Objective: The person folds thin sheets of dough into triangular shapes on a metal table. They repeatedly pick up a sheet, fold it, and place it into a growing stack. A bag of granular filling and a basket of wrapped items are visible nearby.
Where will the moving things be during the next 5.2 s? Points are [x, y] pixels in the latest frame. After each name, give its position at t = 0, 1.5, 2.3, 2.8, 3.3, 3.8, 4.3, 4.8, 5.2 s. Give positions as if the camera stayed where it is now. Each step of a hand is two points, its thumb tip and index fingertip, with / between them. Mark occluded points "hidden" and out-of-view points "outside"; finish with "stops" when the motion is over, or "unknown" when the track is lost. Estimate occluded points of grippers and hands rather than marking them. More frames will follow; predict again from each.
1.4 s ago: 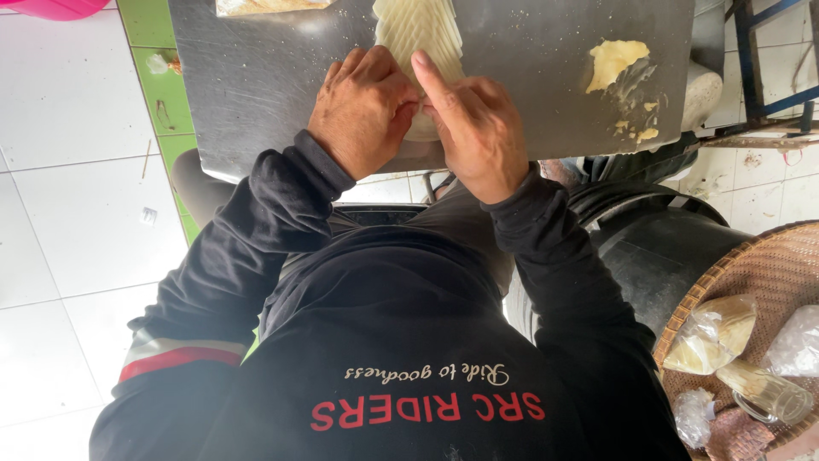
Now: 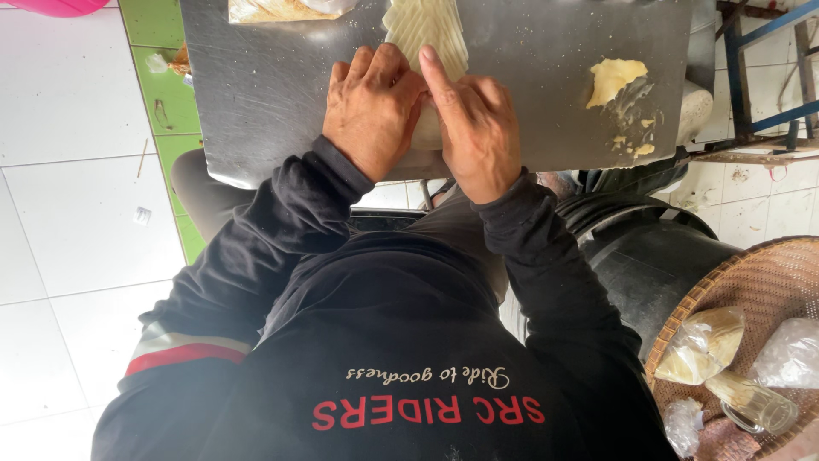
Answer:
thin dough wrapper: [426, 90] [424, 48] hidden hidden hidden hidden hidden hidden hidden
small white plastic scoop: hidden hidden outside outside outside outside outside outside [446, 102]
left hand: [423, 95]/[417, 87] [399, 149]/[409, 116] [397, 152]/[408, 122] [403, 154]/[407, 125] [400, 151]/[404, 124] stops
right hand: [441, 97]/[432, 52] [443, 51]/outside outside outside outside outside outside outside [466, 101]/[470, 36]

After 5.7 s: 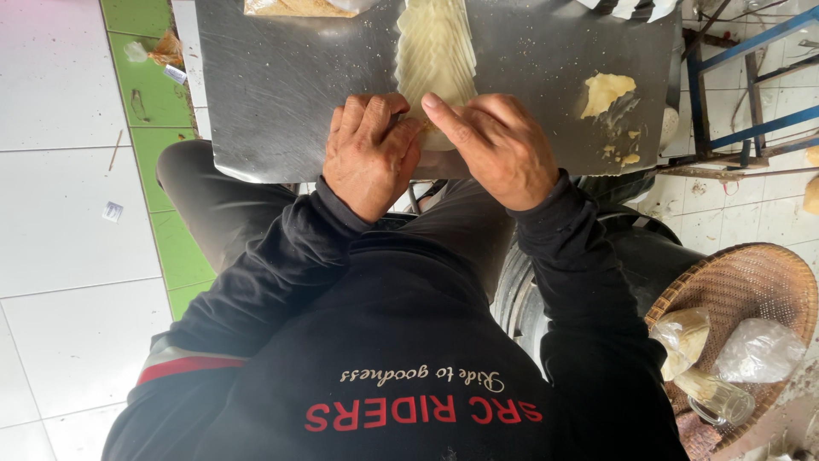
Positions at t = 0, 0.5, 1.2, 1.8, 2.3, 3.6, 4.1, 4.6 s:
small white plastic scoop: hidden hidden outside outside [466, 106] [434, 16] outside hidden
left hand: [414, 141]/[420, 118] [412, 149]/[421, 127] [411, 145]/[415, 120] [412, 147]/[414, 118] [409, 140]/[414, 111] [399, 137]/[401, 107] [390, 134]/[391, 107] [407, 141]/[417, 125]
right hand: [463, 122]/[435, 95] [467, 128]/[441, 104] outside outside [484, 99]/[503, 42] [463, 22]/outside outside [411, 46]/[435, 27]

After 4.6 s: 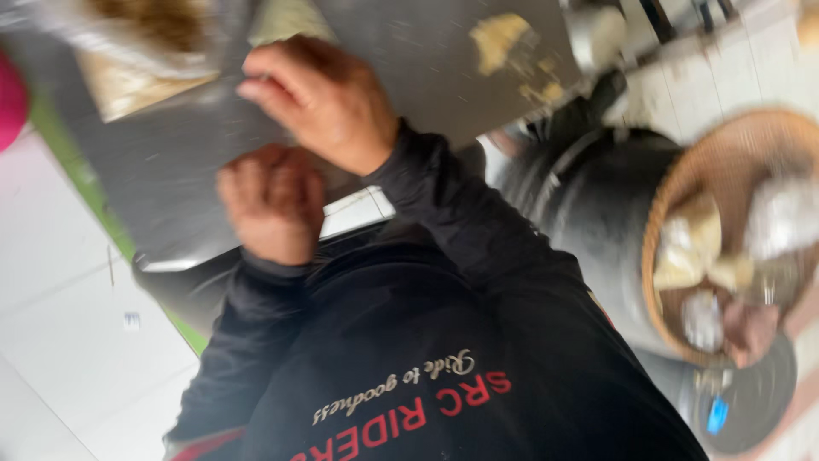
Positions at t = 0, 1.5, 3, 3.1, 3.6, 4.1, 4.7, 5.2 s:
thin dough wrapper: [327, 138] [327, 138] [325, 125] [325, 123] [325, 120] [323, 106] [324, 121] [329, 121]
left hand: [300, 173]/[298, 156] [310, 169]/[298, 162] [309, 180]/[318, 159] [309, 177]/[317, 159] [310, 163]/[321, 146] [321, 167]/[321, 139] [316, 149]/[326, 129] [317, 145]/[325, 120]
right hand: [249, 90]/[263, 65] [371, 152]/[395, 102] [348, 169]/[331, 126] [345, 172]/[330, 126] [343, 165]/[315, 115] [344, 147]/[306, 110] [339, 127]/[293, 96] [341, 126]/[302, 96]

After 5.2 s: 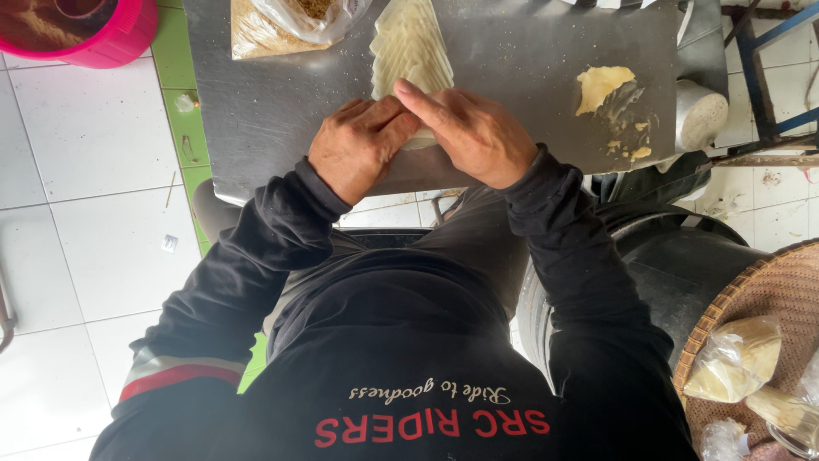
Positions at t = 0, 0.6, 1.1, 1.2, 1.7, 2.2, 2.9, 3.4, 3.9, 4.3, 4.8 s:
left hand: [404, 134]/[419, 111] [410, 132]/[421, 117] [413, 121]/[419, 98] [412, 122]/[418, 103] [414, 128]/[419, 110] [414, 129]/[416, 121] [411, 121]/[416, 106] [410, 119]/[414, 99] [408, 110]/[409, 94] [404, 111]/[400, 103] [391, 159]/[395, 134]
right hand: [431, 121]/[407, 82] [432, 131]/[423, 71] [435, 127]/[424, 67] [434, 124]/[423, 64] [428, 130]/[417, 80] [429, 124]/[411, 84] [438, 118]/[406, 78] [437, 112]/[406, 73] [428, 106]/[408, 68] [432, 128]/[414, 82] [427, 127]/[401, 70]

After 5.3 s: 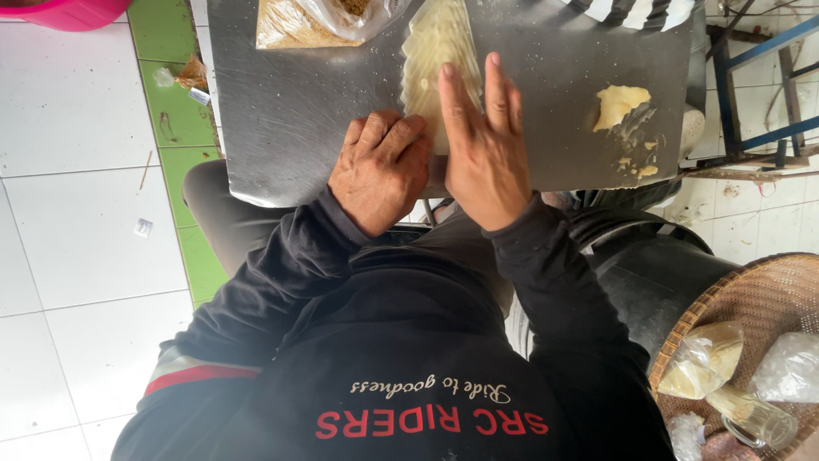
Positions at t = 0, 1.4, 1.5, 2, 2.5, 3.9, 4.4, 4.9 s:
small white plastic scoop: hidden hidden hidden hidden outside [444, 42] [456, 124] [454, 120]

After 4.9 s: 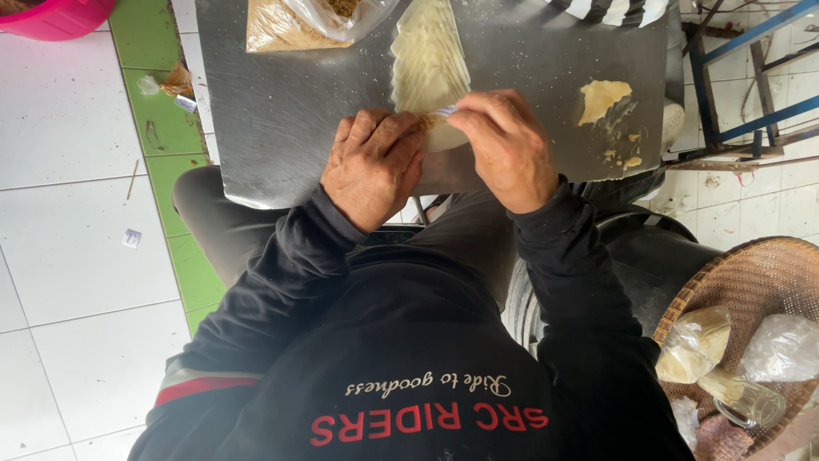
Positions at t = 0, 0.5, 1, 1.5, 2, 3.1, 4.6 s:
small white plastic scoop: [444, 113] [449, 113] [433, 47] outside [412, 6] [474, 116] [472, 105]
left hand: [419, 156]/[421, 131] [419, 163]/[426, 124] [413, 160]/[422, 124] [409, 156]/[416, 121] [412, 155]/[418, 120] [433, 147]/[434, 102] [421, 143]/[442, 99]
right hand: [468, 124]/[453, 117] [468, 131]/[456, 120] [460, 47]/[460, 40] outside [440, 13]/[443, 3] [494, 128]/[486, 118] [487, 116]/[483, 101]

